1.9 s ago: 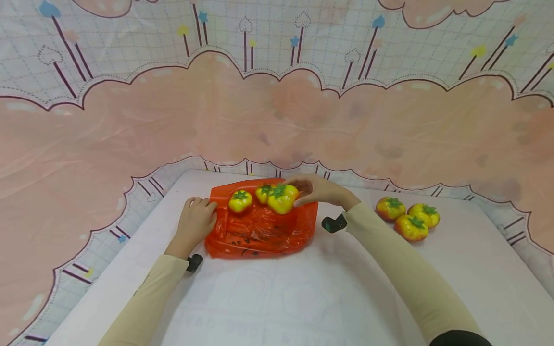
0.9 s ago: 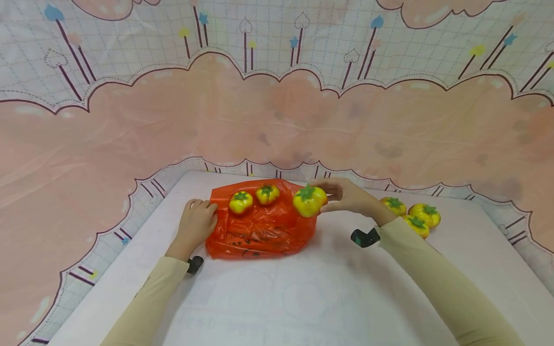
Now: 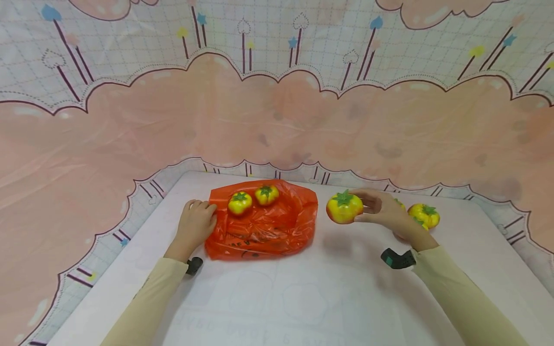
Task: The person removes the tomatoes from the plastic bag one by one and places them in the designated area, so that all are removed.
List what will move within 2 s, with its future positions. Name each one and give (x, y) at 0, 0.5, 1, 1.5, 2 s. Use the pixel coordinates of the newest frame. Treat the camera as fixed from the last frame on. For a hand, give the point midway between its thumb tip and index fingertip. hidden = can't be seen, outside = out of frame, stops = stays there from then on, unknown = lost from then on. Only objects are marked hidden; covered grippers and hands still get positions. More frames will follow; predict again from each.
yellow-red tomato: (345, 207) (368, 209) (392, 207) (424, 206) (445, 215)
right hand: (343, 205) (369, 207) (393, 206) (424, 205) (447, 213)

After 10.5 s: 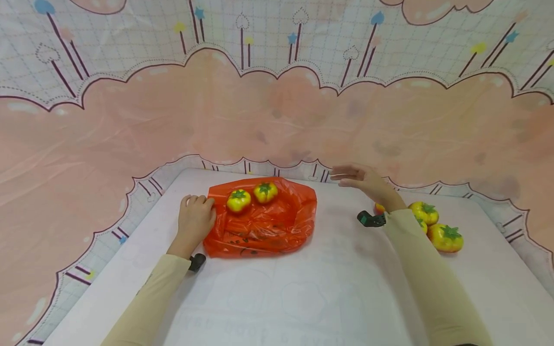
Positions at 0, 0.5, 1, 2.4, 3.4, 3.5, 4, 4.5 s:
right hand: (329, 176) (296, 178) (268, 186) (261, 186) (261, 194) stops

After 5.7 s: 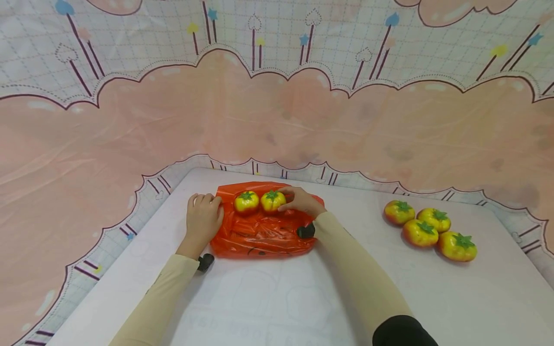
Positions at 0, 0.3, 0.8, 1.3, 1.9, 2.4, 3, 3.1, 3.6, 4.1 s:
yellow-red tomato: (274, 201) (273, 201) (276, 200) (279, 199) (287, 199) (300, 199) (324, 198) (329, 198) (350, 205) (366, 214)
right hand: (271, 200) (271, 200) (274, 199) (277, 199) (285, 198) (299, 199) (323, 198) (328, 198) (350, 206) (368, 215)

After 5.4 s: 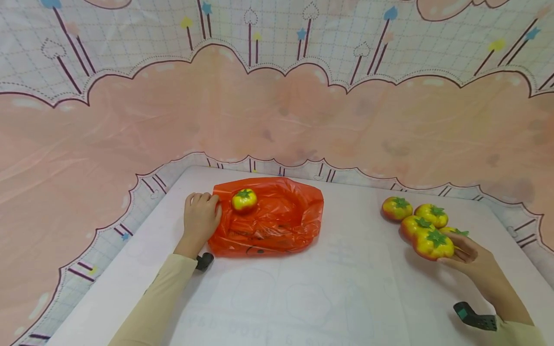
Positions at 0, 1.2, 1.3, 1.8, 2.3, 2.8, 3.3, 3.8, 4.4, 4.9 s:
yellow-red tomato: (434, 244) (438, 260) stops
right hand: (431, 244) (437, 258) (438, 258) (441, 261) (444, 262) (454, 251) (432, 228) (385, 215) (328, 201) (288, 195)

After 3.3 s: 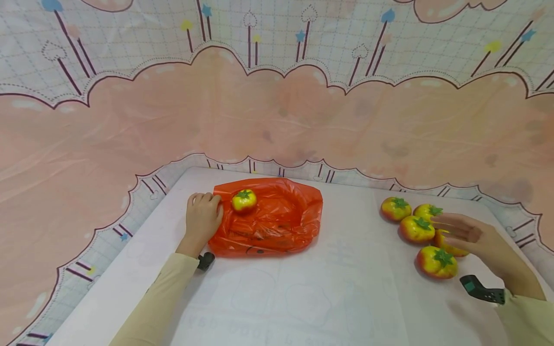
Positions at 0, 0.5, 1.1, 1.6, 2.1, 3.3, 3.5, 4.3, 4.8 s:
right hand: (431, 227) (384, 215) (327, 202) (287, 196) (259, 190) (245, 194) (244, 196) (243, 197) (243, 201)

